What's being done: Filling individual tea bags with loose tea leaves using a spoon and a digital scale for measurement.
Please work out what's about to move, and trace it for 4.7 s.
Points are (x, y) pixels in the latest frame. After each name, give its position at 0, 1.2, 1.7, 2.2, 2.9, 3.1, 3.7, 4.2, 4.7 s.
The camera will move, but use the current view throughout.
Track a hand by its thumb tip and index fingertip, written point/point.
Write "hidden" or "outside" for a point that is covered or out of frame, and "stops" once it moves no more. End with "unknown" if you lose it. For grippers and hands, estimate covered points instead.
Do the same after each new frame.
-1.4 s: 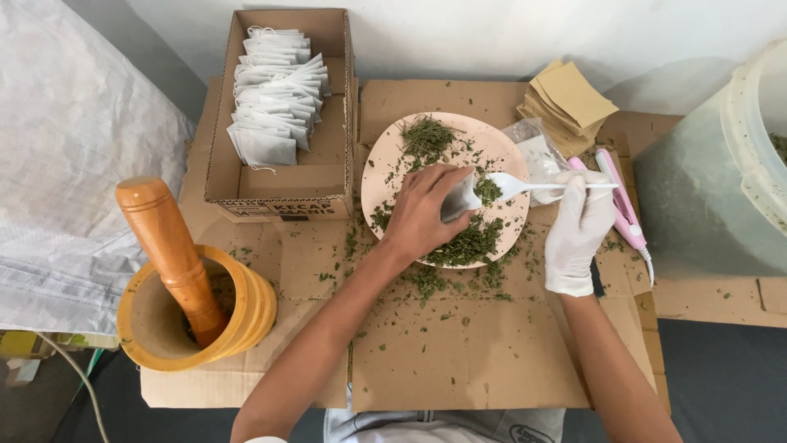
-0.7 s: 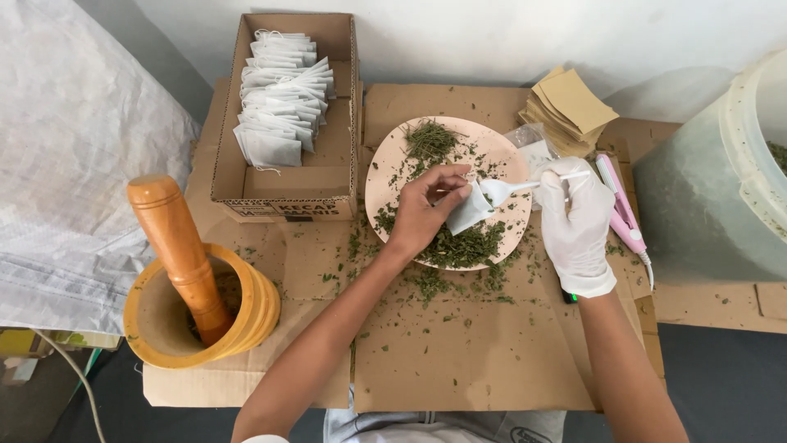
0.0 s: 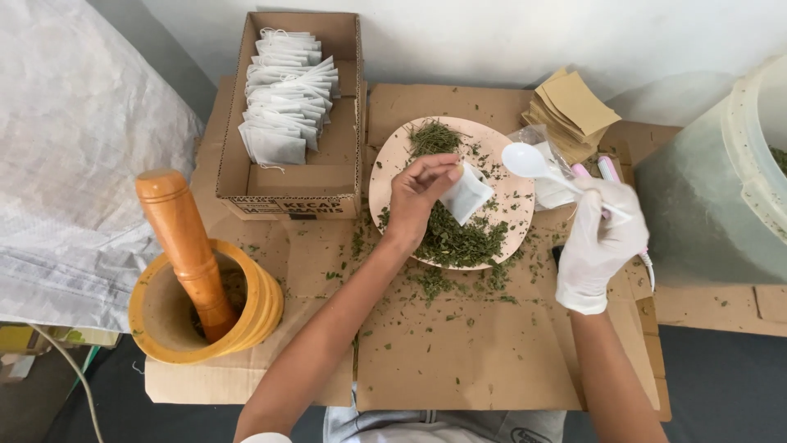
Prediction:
white plastic spoon: (556, 178) (482, 229) stops
white drawstring tea bag: (466, 193) (468, 186) (492, 165) (472, 184) (478, 188) (474, 193) (477, 191) (478, 200) (474, 197)
left hand: (458, 176)/(454, 159) (451, 167)/(447, 151) (442, 162)/(423, 122) (471, 179)/(480, 179) (482, 183)/(475, 193) (481, 187)/(474, 189) (476, 184)/(468, 189) (484, 196)/(483, 197) (487, 196)/(493, 199)
right hand: (595, 195)/(576, 186) (481, 192)/(485, 179) (521, 161)/(523, 157) (493, 172)/(493, 172) (505, 172)/(505, 173) (496, 177)/(496, 174) stops

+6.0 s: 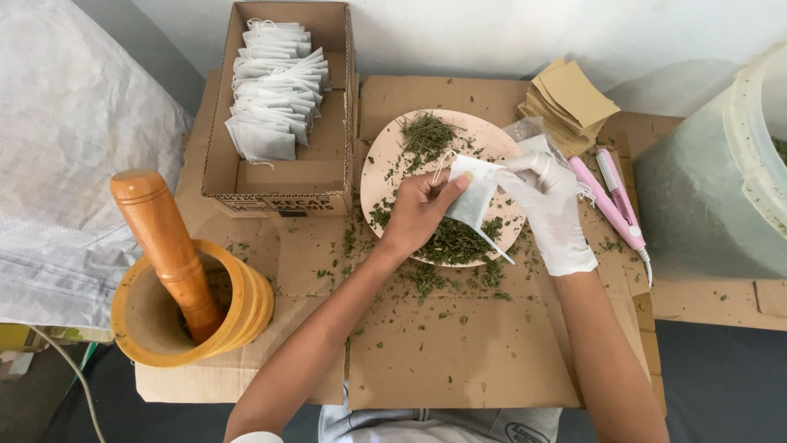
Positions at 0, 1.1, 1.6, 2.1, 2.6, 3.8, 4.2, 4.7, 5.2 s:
white drawstring tea bag: (473, 190) (474, 195) (478, 182) (480, 185) (485, 177) (600, 257) stops
left hand: (460, 182)/(465, 201) (471, 191)/(475, 198) (480, 205)/(481, 192) (474, 184)/(457, 224) (467, 189)/(474, 191) (576, 247)/(581, 244) (567, 239)/(571, 239) stops
right hand: (497, 174)/(500, 169) (484, 183)/(494, 180) (503, 172)/(509, 174) (498, 171)/(507, 173) (511, 171)/(514, 167) (627, 268)/(634, 257) (636, 273)/(637, 261) stops

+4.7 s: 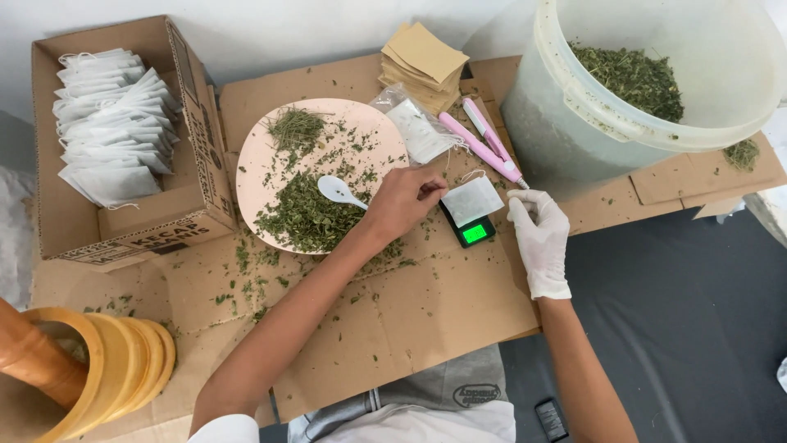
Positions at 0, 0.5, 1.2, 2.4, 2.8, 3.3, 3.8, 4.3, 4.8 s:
white plastic spoon: (354, 199) (354, 199) (354, 199) (350, 124) (328, 134) (335, 167) (340, 168) (337, 170) (344, 174)
white drawstring tea bag: (472, 201) (472, 201) (432, 181) (284, 174) (299, 181) (301, 181) (312, 164) (308, 164) (317, 168)
left hand: (441, 194)/(446, 191) (440, 194)/(445, 193) (411, 186)/(399, 133) (281, 159)/(284, 163) (298, 173)/(300, 174) (306, 176)/(318, 171) (292, 167)/(301, 160) (287, 162)/(299, 159) (298, 166)/(307, 163)
right hand: (513, 205)/(509, 194) (514, 205)/(509, 196) (447, 183)/(446, 173) (374, 133)/(380, 130) (368, 129)/(381, 128) (358, 165)/(367, 160) (349, 174)/(349, 167) (347, 176)/(347, 170) (354, 179)/(352, 172)

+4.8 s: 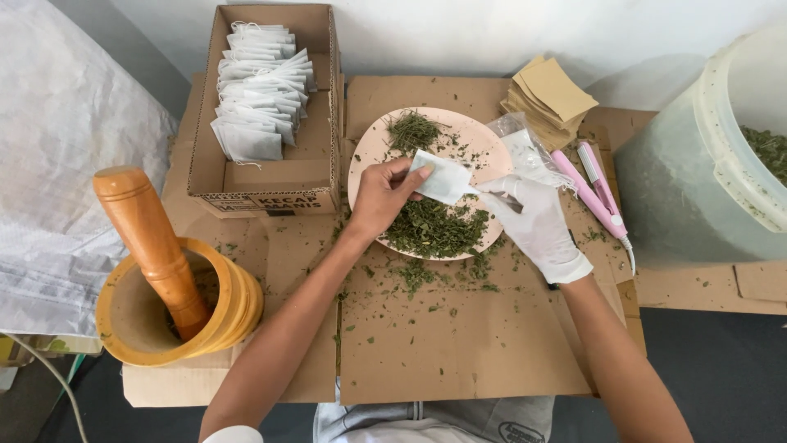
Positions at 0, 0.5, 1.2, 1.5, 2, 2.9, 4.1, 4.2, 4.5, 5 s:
white plastic spoon: (473, 191) (474, 193) (484, 202) (477, 192) (502, 208) (459, 204) (473, 200) (476, 202) (473, 213) (453, 214)
white drawstring tea bag: (440, 177) (436, 176) (423, 162) (429, 152) (484, 193) (508, 211) (583, 237) (587, 242) (580, 243) (580, 245)
left hand: (428, 171)/(432, 170) (425, 167)/(430, 168) (405, 154)/(414, 152) (420, 163)/(422, 155) (481, 205)/(488, 179) (481, 208)/(479, 215) (568, 221)/(562, 224) (575, 226)/(565, 231) (568, 220)/(569, 215) (538, 208)/(543, 202)
right hand: (479, 198)/(478, 190) (479, 199)/(479, 190) (494, 210)/(500, 200) (480, 197)/(487, 188) (515, 192)/(528, 188) (532, 200)/(544, 198) (611, 241)/(614, 239) (611, 249)/(615, 244) (610, 254)/(622, 241) (637, 258)/(638, 250)

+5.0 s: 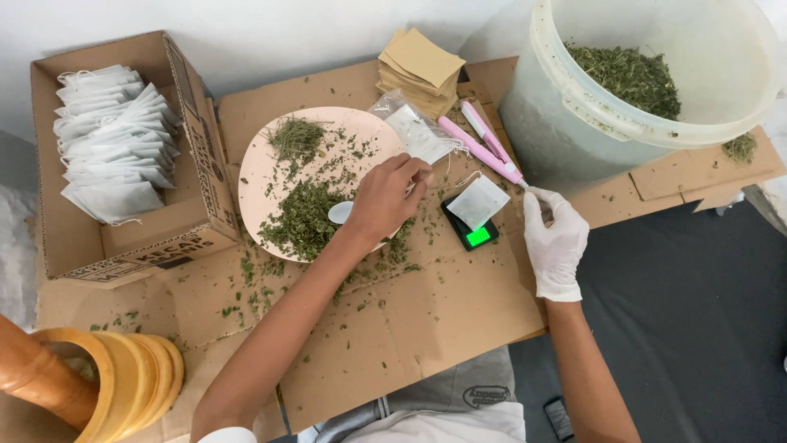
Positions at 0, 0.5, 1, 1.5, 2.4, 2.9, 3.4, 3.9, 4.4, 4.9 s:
white plastic spoon: (350, 209) (350, 209) (350, 207) (394, 194) stops
white drawstring tea bag: (478, 202) (478, 202) (452, 171) (337, 161) (99, 193) (112, 195) (111, 192) (119, 191) (97, 194) (121, 190)
left hand: (424, 180)/(427, 173) (423, 178)/(428, 170) (434, 185)/(428, 143) (300, 164)/(301, 151) (165, 235)/(156, 235) (167, 233)/(158, 238) (163, 235)/(158, 239) (164, 236)/(162, 239) (163, 236)/(159, 237) (161, 233)/(135, 225)
right hand: (529, 198)/(528, 191) (530, 197)/(530, 191) (461, 174)/(463, 167) (355, 166)/(356, 152) (100, 180)/(107, 175) (137, 209)/(118, 176) (138, 211)/(109, 173) (154, 200)/(108, 156) (113, 211)/(103, 161) (135, 199)/(137, 181)

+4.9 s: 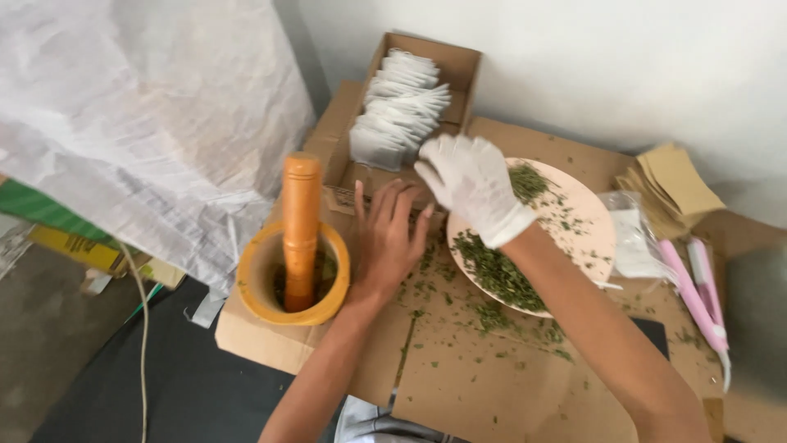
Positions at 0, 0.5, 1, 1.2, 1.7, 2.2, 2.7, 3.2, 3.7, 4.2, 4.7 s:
white drawstring tea bag: hidden hidden hidden hidden hidden hidden (708, 280) (587, 254) (578, 268) (576, 282) (580, 282)
left hand: (430, 209)/(418, 193) (574, 266)/(577, 258) (650, 284)/(660, 262) (634, 272)/(639, 262) (637, 258)/(633, 261) (631, 259)/(632, 257) (698, 241)/(677, 248) (575, 256)/(570, 256) (585, 294)/(593, 247) (582, 265)/(587, 274) (573, 305)/(596, 267)
right hand: (418, 171)/(429, 160) (584, 262)/(596, 266) (683, 281)/(695, 286) (667, 284)/(679, 283) (648, 283)/(655, 280) (681, 291)/(687, 290) (747, 283)/(752, 276) (602, 273)/(629, 249) (585, 273)/(577, 260) (562, 318)/(555, 273) (611, 337)/(604, 233)

